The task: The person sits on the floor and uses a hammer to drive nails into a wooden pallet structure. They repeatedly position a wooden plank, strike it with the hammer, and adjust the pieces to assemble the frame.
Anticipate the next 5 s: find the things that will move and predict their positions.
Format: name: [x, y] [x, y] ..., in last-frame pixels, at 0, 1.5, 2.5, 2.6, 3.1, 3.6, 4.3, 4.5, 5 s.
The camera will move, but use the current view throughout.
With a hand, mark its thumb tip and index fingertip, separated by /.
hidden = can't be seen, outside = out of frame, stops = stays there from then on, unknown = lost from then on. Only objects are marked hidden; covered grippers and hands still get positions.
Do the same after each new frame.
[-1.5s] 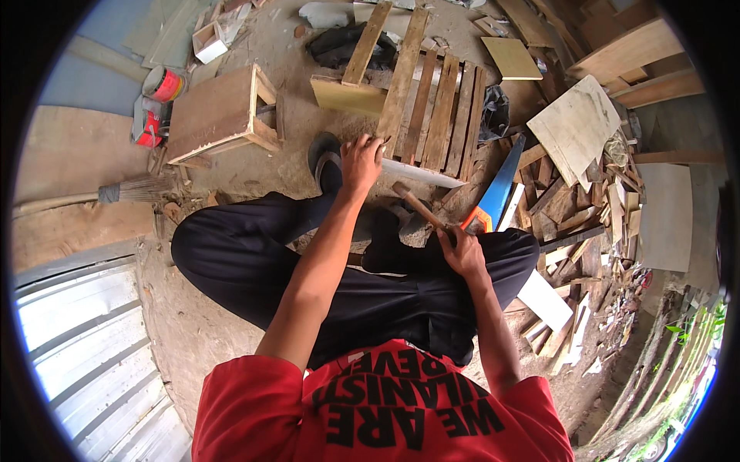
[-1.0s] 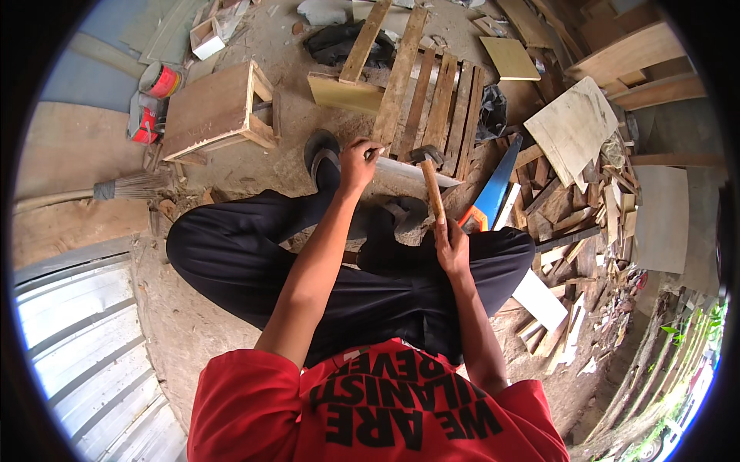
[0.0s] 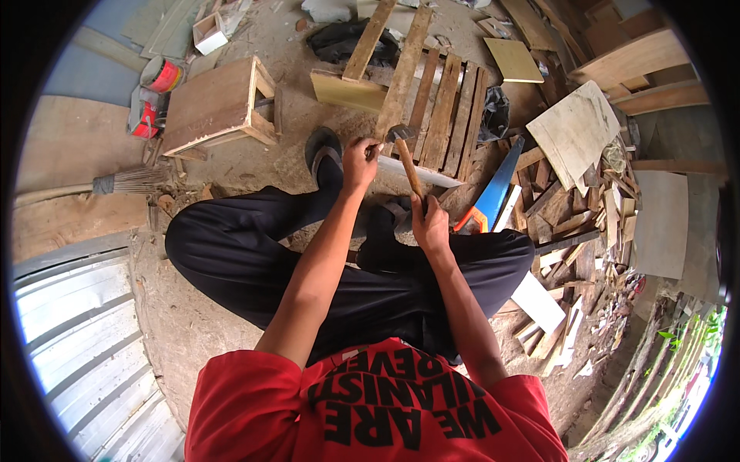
claw hammer with wooden handle: [408, 166] [422, 167] [261, 116] [260, 114] [261, 110] [260, 110] [265, 102] [264, 112] [270, 109]
small metal nail: [377, 144] hidden [245, 115] stops
left hand: [380, 146]/[376, 144] [300, 106]/[297, 108] [244, 119]/[243, 116] stops
right hand: [414, 197]/[423, 208] [424, 202]/[429, 213] [281, 142]/[295, 143] [279, 138]/[294, 138] [282, 135]/[296, 133] [281, 132]/[296, 134] [282, 130]/[296, 129] [282, 134]/[295, 131] [286, 134]/[301, 137]

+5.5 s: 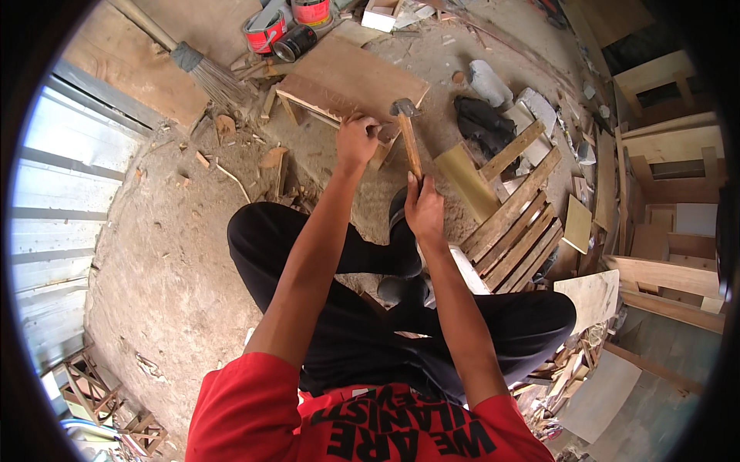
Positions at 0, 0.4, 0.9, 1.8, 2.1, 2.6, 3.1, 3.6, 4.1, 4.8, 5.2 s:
claw hammer with wooden handle: [409, 140] [403, 142] [411, 149] [414, 138] [419, 143] [414, 144] [405, 148] [408, 148] [417, 141] [428, 164] [424, 162]
left hand: [376, 127]/[375, 125] [376, 128]/[375, 125] [380, 136]/[379, 129] [378, 137]/[378, 129] [381, 139]/[378, 130] [379, 145]/[376, 131] [375, 156]/[367, 124] [373, 158]/[369, 123] [372, 158]/[366, 124] [376, 152]/[377, 125] [375, 128]/[374, 124]
right hand: [410, 180]/[418, 185] [408, 182]/[417, 186] [414, 184]/[422, 191] [414, 178]/[420, 185] [416, 181]/[423, 187] [410, 181]/[417, 189] [406, 180]/[416, 188] [406, 184]/[414, 192] [410, 181]/[418, 189] [422, 196]/[425, 202] [419, 198]/[421, 207]

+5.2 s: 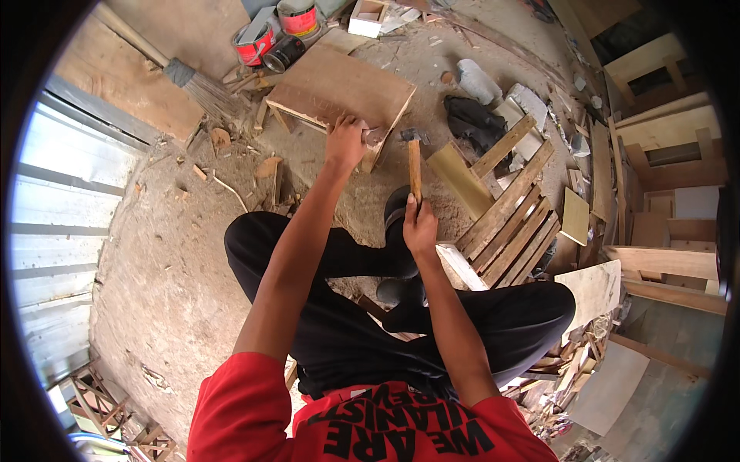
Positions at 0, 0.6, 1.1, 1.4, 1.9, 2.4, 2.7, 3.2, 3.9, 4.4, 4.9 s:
claw hammer with wooden handle: [415, 163] [421, 171] [416, 166] [396, 154] [394, 156] [403, 150] [404, 148] [400, 152] [414, 163] stops
right hand: [411, 198]/[415, 207] [416, 201]/[418, 210] [411, 199]/[414, 208] [399, 189]/[404, 198] [398, 191]/[405, 199] [401, 188]/[408, 196] [400, 187]/[407, 196] [399, 190]/[406, 199] [411, 196]/[415, 207] stops

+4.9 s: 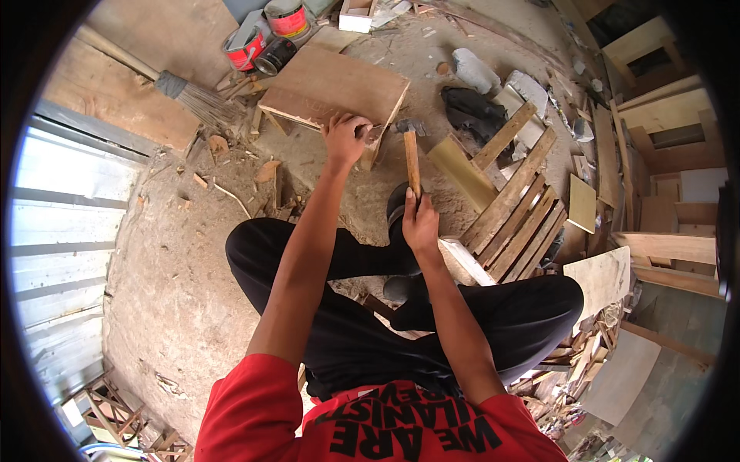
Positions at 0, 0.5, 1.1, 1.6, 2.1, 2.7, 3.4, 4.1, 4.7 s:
claw hammer with wooden handle: [412, 157] [411, 157] [394, 137] [393, 136] [390, 130] [400, 121] [400, 123] [392, 127] [396, 131]
right hand: [410, 194]/[415, 203] [408, 192]/[414, 203] [398, 169]/[406, 179] [400, 169]/[410, 178] [397, 162]/[407, 172] [402, 158]/[413, 161] [403, 161]/[414, 165] [400, 163]/[411, 169] [401, 165]/[411, 171]

